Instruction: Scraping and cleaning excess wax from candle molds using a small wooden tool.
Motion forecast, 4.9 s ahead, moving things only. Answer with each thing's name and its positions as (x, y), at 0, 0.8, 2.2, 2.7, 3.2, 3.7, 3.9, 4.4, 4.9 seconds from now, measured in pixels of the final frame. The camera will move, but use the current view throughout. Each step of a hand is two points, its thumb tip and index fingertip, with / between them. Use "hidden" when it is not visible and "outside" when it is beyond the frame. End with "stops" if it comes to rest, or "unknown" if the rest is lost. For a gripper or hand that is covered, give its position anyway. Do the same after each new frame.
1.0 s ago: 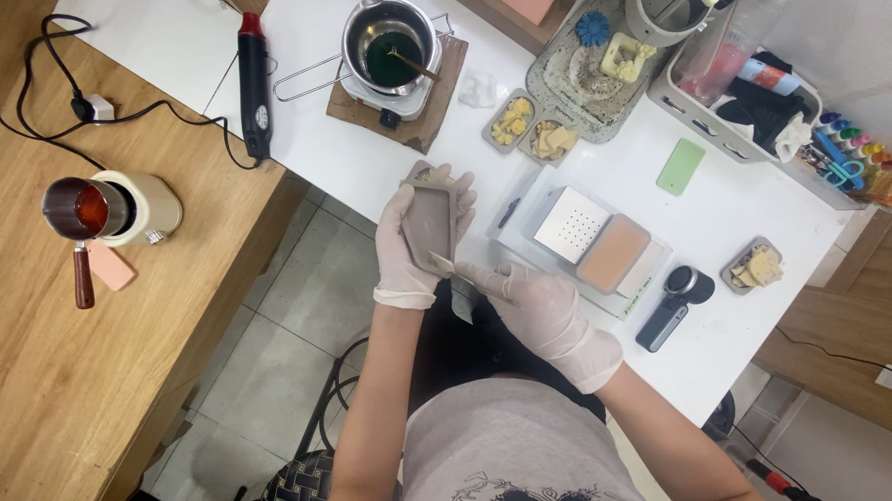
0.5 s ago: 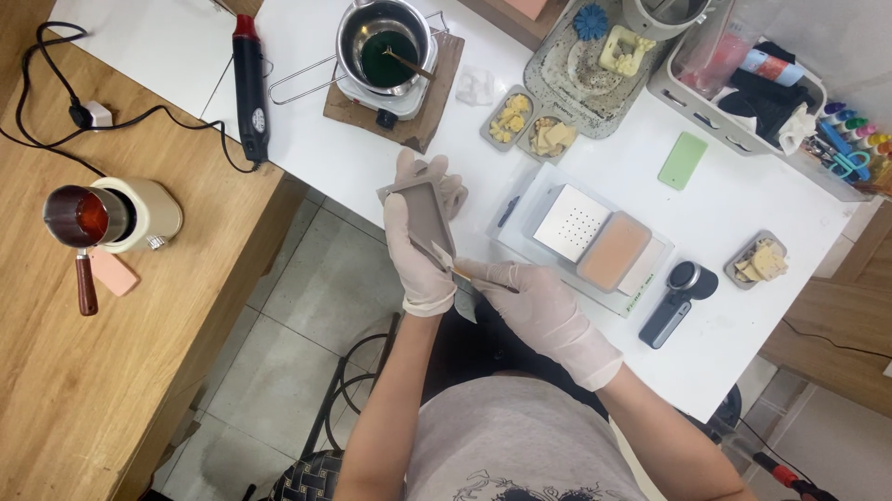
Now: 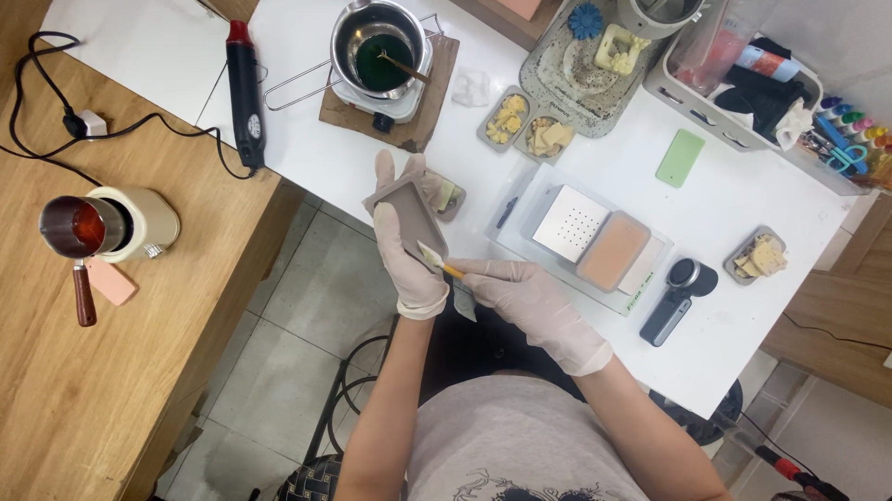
small wooden-handled scraper: (450, 270) (436, 196) (446, 197) (447, 209) (450, 208) (457, 210) (455, 205) (461, 184) (441, 201)
gray tray of green wax scraps: (442, 195) (442, 195) (442, 195) (442, 195) (442, 195) (442, 195) (442, 195) (429, 173) (444, 176)
left hand: (379, 207)/(386, 156) (379, 200)/(412, 201) (380, 190)/(411, 192) (379, 190)/(412, 191) (382, 193)/(414, 193) (400, 196)/(428, 198) (402, 196)/(425, 201) (387, 144)/(392, 150) (399, 199)/(415, 199)
right hand: (471, 279)/(452, 267) (440, 213)/(440, 196) (447, 212)/(453, 198) (447, 223)/(454, 206) (454, 222)/(453, 210) (457, 218)/(455, 211) (455, 218)/(454, 214) (456, 196)/(453, 193) (445, 212)/(451, 207)

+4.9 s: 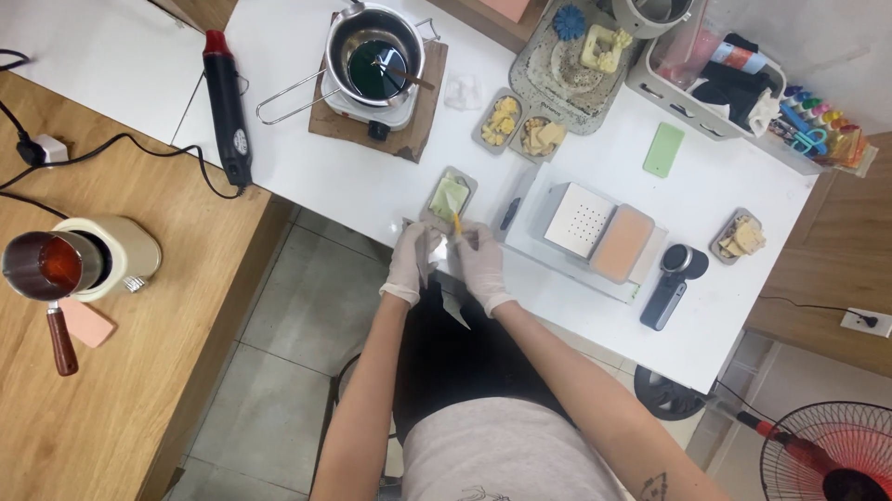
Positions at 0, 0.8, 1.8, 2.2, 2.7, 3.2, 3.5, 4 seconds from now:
empty gray silicone mold: (422, 256) (434, 264) (434, 266) (436, 267) (430, 258) (431, 245) (434, 247) (447, 242)
small wooden-handled scraper: (456, 223) (462, 241) (463, 233) (460, 234) (469, 231) (481, 235) (482, 230) (482, 223)
left hand: (416, 226)/(428, 222) (426, 233)/(439, 231) (424, 235)/(440, 230) (424, 235)/(441, 231) (406, 224)/(438, 222) (414, 207)/(450, 211) (419, 207)/(450, 208) (433, 205)/(461, 206)
right hand: (461, 234)/(465, 228) (466, 255)/(473, 247) (467, 245)/(468, 226) (468, 247)/(466, 229) (479, 242)/(471, 231) (495, 243)/(478, 236) (492, 239)/(480, 233) (494, 235)/(483, 233)

